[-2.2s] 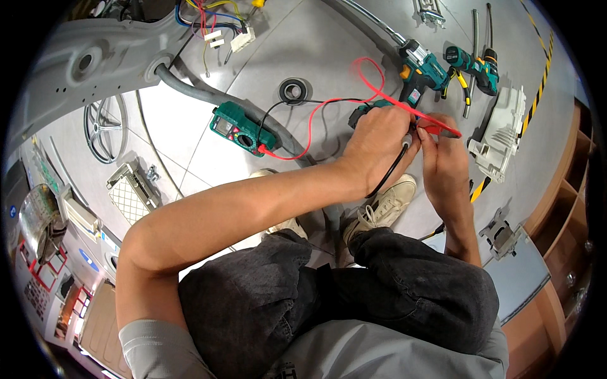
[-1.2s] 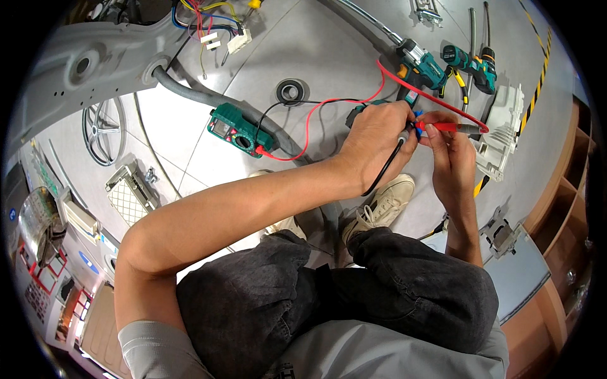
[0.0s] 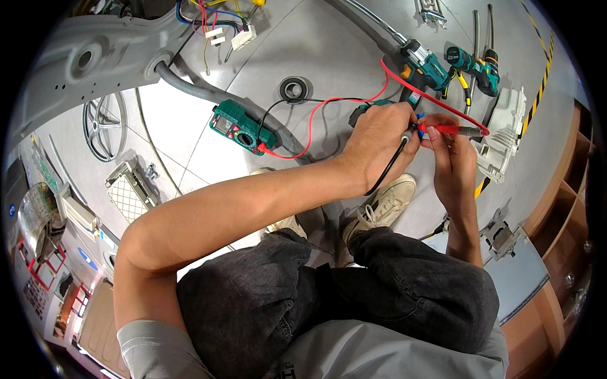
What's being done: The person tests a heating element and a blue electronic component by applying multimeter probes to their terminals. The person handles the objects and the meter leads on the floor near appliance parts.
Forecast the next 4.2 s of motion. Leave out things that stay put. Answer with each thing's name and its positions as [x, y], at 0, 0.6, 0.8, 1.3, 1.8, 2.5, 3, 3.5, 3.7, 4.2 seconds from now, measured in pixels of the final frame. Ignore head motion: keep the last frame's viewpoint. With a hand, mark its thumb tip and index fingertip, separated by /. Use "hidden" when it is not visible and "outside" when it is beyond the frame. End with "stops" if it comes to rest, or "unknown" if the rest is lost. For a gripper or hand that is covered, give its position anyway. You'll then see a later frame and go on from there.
blue electronic component: [420, 126] [421, 126] [421, 127] [422, 126] [422, 116] [420, 121] [430, 131] [444, 132] stops
red multimeter probe with lead: [450, 130] [450, 130] [450, 130] [449, 130] [440, 135] [445, 131] [459, 129] [470, 137] [469, 135] [468, 123]
black multimeter probe with lead: [407, 135] [406, 136] [407, 136] [408, 135] [411, 142] [408, 140] [401, 138] [412, 147] stops
left hand: [420, 135]/[411, 125] [419, 135]/[410, 126] [418, 135]/[411, 126] [420, 135]/[413, 123] [417, 135]/[412, 125] [418, 139]/[412, 127] [421, 137]/[418, 123] [432, 144]/[429, 127] [433, 144]/[431, 127] [435, 144]/[430, 132]
right hand: [433, 131]/[427, 122] [432, 130]/[428, 122] [431, 129]/[428, 122] [430, 129]/[430, 123] [426, 133]/[426, 125] [428, 134]/[431, 125] [441, 131]/[443, 121] [452, 135]/[457, 124] [454, 134]/[456, 124] [449, 130]/[456, 121]

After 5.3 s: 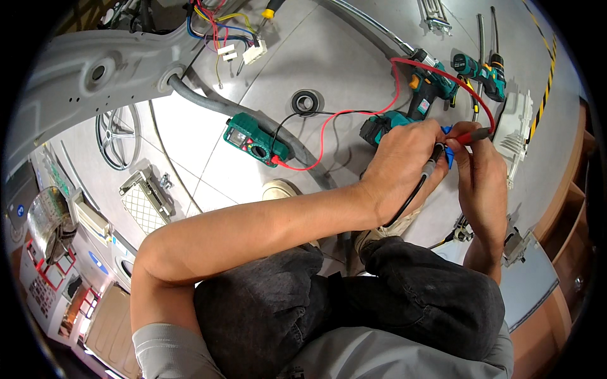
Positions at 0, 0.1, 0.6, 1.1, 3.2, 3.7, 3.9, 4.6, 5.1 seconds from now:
blue electronic component: [448, 148] [448, 148] [446, 146] [440, 134] [443, 137] [443, 150] [449, 154] [457, 210] [434, 191]
red multimeter probe with lead: [468, 137] [468, 138] [461, 140] [456, 141] [480, 154] [480, 144] [490, 150] [504, 195] [499, 189]
black multimeter probe with lead: [433, 159] [434, 159] [431, 156] [429, 155] [383, 107] [394, 106] [400, 106] [414, 124] [365, 102]
left hand: [444, 159]/[439, 146] [444, 160]/[438, 147] [442, 156]/[436, 144] [439, 155]/[432, 143] [437, 111]/[434, 134] [442, 145]/[439, 126] [451, 147]/[448, 131] [477, 218]/[463, 178] [460, 156]/[419, 172]
right hand: [456, 140]/[458, 132] [456, 141]/[457, 133] [450, 144]/[452, 134] [447, 145]/[447, 135] [471, 135]/[438, 115] [506, 130]/[458, 125] [515, 135]/[474, 135] [460, 222]/[487, 184] [451, 214]/[480, 175]

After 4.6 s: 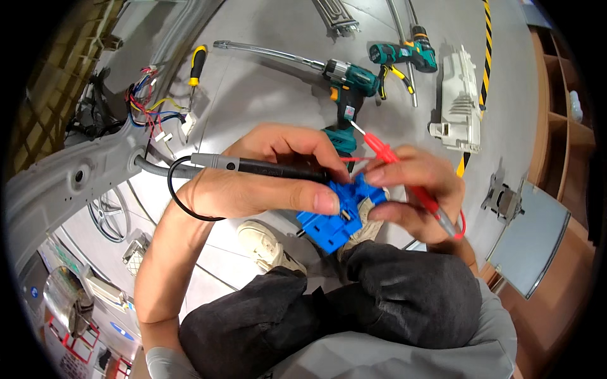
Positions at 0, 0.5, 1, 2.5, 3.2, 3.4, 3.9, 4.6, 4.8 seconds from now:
blue electronic component: [340, 214] [321, 203] [304, 217] [331, 193] [332, 177] [328, 179] [336, 184] stops
red multimeter probe with lead: [406, 178] [393, 175] [365, 188] [368, 161] [396, 186] [394, 194] [403, 225] [396, 231] [394, 222]
black multimeter probe with lead: [256, 167] [238, 157] [240, 166] [261, 172] [249, 160] [245, 162] [263, 169] [268, 166] [267, 166]
left hand: [336, 220]/[344, 183] [309, 172]/[317, 188] [277, 221]/[316, 207] [313, 209]/[337, 205] [306, 170]/[338, 194] [307, 174]/[334, 196] [312, 195]/[340, 180] [321, 191]/[345, 181] [320, 190]/[339, 186]
right hand: [367, 220]/[371, 178] [352, 216]/[361, 172] [327, 216]/[330, 184] [335, 172]/[325, 140] [400, 225]/[377, 145] [386, 243]/[374, 159] [381, 256]/[376, 194] [361, 214]/[358, 193] [359, 204]/[357, 186]

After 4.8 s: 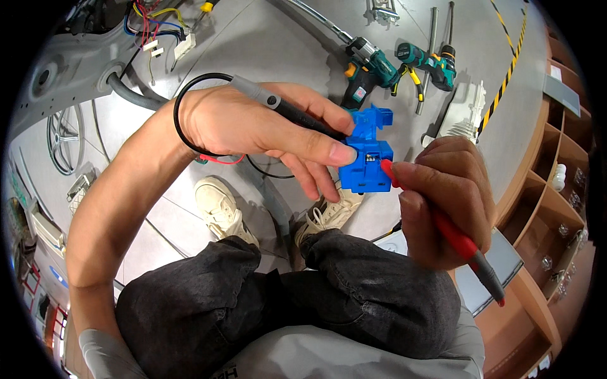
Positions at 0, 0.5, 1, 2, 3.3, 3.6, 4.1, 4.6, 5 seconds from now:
blue electronic component: [367, 153] [361, 142] [366, 138] outside hidden [281, 26] [285, 39] [320, 30] [317, 233]
red multimeter probe with lead: [438, 220] [439, 186] [446, 153] [410, 4] hidden hidden hidden hidden [298, 174]
black multimeter probe with lead: [285, 109] [286, 105] [306, 105] [281, 32] hidden hidden hidden hidden hidden
left hand: [356, 158]/[357, 162] [357, 142]/[354, 155] [360, 132]/[348, 137] [298, 10]/[288, 21] unknown
right hand: [401, 189]/[407, 167] [389, 149]/[398, 143] [408, 135]/[413, 130] outside outside/[267, 6] [272, 14]/[269, 17] [276, 32]/[270, 30] [306, 20]/[296, 18] [291, 215]/[275, 194]

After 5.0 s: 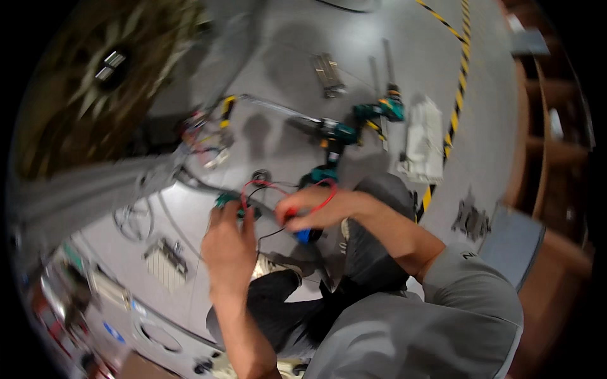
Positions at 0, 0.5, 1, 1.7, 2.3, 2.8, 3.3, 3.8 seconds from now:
blue electronic component: [304, 234] [292, 304] [272, 286] hidden hidden hidden hidden hidden
red multimeter probe with lead: [291, 212] hidden hidden hidden hidden [270, 171] [296, 168] [292, 201]
left hand: [247, 212]/[240, 207] [280, 190]/[276, 198] [285, 185]/[280, 200] [326, 182]/[313, 204] [306, 210]/[296, 227] [227, 144]/[237, 165] [264, 172]/[266, 165] [269, 183]/[288, 194]
right hand: [291, 227]/[285, 222] [303, 287]/[295, 277] [287, 268]/[282, 255] [307, 258]/[302, 244] [264, 296]/[258, 280] [261, 251]/[262, 239] [311, 223]/[323, 210] [308, 236]/[309, 206]

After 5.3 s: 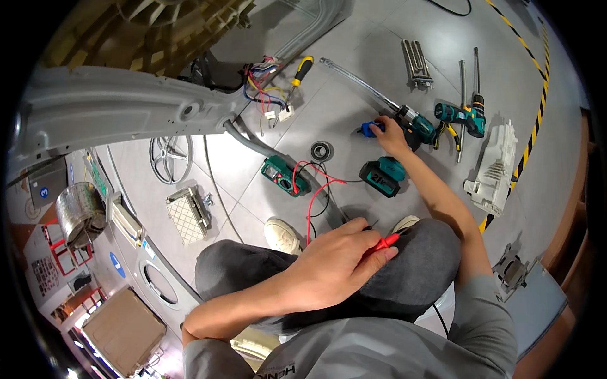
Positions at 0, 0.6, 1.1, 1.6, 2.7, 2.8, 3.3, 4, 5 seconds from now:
red multimeter probe with lead: [383, 244] [375, 232] [382, 239] [383, 241] [377, 231] [377, 231] [383, 237] hidden hidden
black multimeter probe with lead: [366, 230] [352, 222] [364, 228] [365, 230] [361, 223] [361, 225] hidden hidden hidden
left hand: [388, 256]/[374, 253] [373, 245]/[358, 242] [375, 253]/[359, 249] [375, 253]/[362, 248] [358, 251]/[355, 238] [359, 248]/[356, 238] [365, 255]/[362, 248] [371, 213]/[367, 204] [357, 97]/[349, 86]
right hand: [371, 127]/[377, 120] [425, 168]/[418, 152] [423, 371]/outside [348, 368]/[323, 376] [391, 232]/[380, 220] [395, 235]/[384, 223] [396, 278]/[393, 260] [400, 269]/[406, 241] [334, 131]/[337, 121]

